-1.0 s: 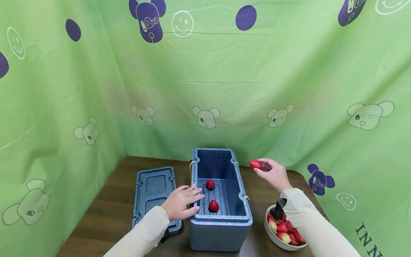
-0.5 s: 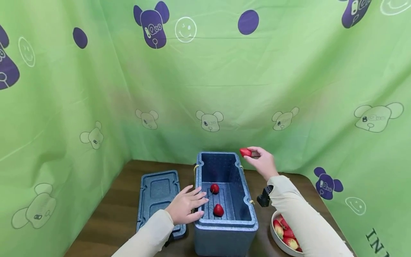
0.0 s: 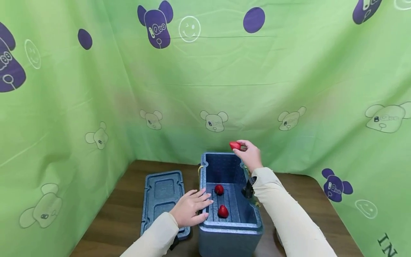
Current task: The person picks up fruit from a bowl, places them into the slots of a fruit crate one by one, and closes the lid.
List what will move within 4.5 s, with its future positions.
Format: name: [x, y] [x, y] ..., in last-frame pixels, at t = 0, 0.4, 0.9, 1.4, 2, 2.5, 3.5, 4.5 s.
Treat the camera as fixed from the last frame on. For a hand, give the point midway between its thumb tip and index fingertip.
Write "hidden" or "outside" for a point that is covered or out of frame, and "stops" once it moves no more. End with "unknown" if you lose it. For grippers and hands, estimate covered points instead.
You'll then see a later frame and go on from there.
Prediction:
small red strawberry: [235, 146] [223, 147] [219, 155] [217, 163] [214, 169] [214, 172] [211, 211] [211, 211]
right hand: [246, 146] [234, 146] [230, 155] [229, 163] [225, 169] [226, 171] [261, 175] [310, 218]

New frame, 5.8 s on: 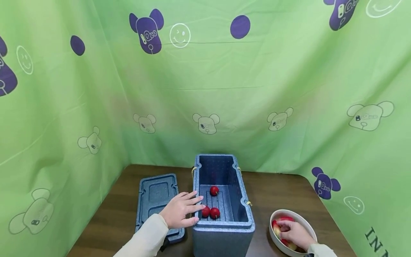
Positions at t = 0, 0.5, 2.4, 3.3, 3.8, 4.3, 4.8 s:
red and yellow strawberry: [277, 229] [277, 229] [277, 226] [280, 214] [273, 202] [273, 194] [266, 183]
right hand: [289, 230] [287, 228] [284, 227] [290, 214] [283, 202] [282, 194] [275, 183]

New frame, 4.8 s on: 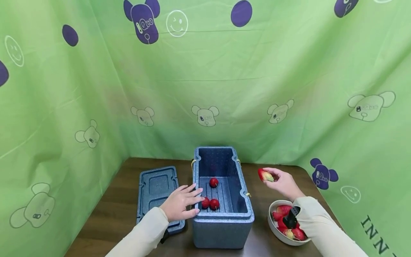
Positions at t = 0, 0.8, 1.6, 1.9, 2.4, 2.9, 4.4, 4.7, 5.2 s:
red and yellow strawberry: [265, 176] [246, 157] [228, 147] [220, 147] [210, 148] [209, 153] [207, 169] stops
right hand: [274, 175] [254, 157] [237, 147] [229, 146] [219, 148] [219, 154] [216, 169] stops

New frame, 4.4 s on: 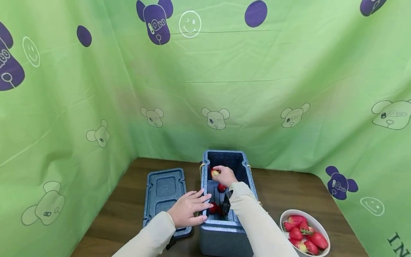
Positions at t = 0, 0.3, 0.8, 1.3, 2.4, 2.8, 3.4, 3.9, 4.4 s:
red and yellow strawberry: [215, 173] [215, 174] [215, 173] [215, 173] [214, 188] stops
right hand: [225, 174] [224, 175] [223, 174] [225, 173] [224, 166] [230, 166] [243, 174] [266, 181] [295, 192]

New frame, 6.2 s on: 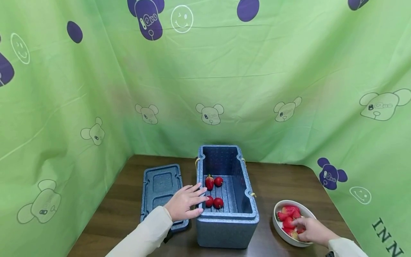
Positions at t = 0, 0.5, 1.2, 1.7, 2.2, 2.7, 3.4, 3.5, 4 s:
long red strawberry: hidden hidden [292, 227] [287, 227] [287, 226] [287, 224] [289, 202] [287, 198] [280, 183]

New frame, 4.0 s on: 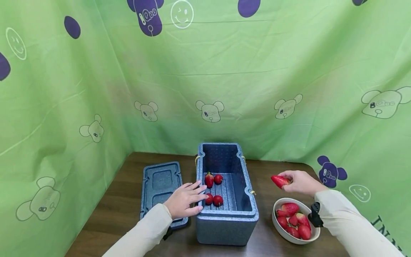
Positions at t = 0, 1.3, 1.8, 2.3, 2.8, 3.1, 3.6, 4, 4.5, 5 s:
long red strawberry: [280, 181] [251, 153] [237, 149] [224, 146] [217, 146] [216, 148] [212, 157] [211, 163] stops
right hand: [292, 184] [262, 155] [249, 151] [235, 147] [228, 147] [226, 150] [224, 159] [224, 165] stops

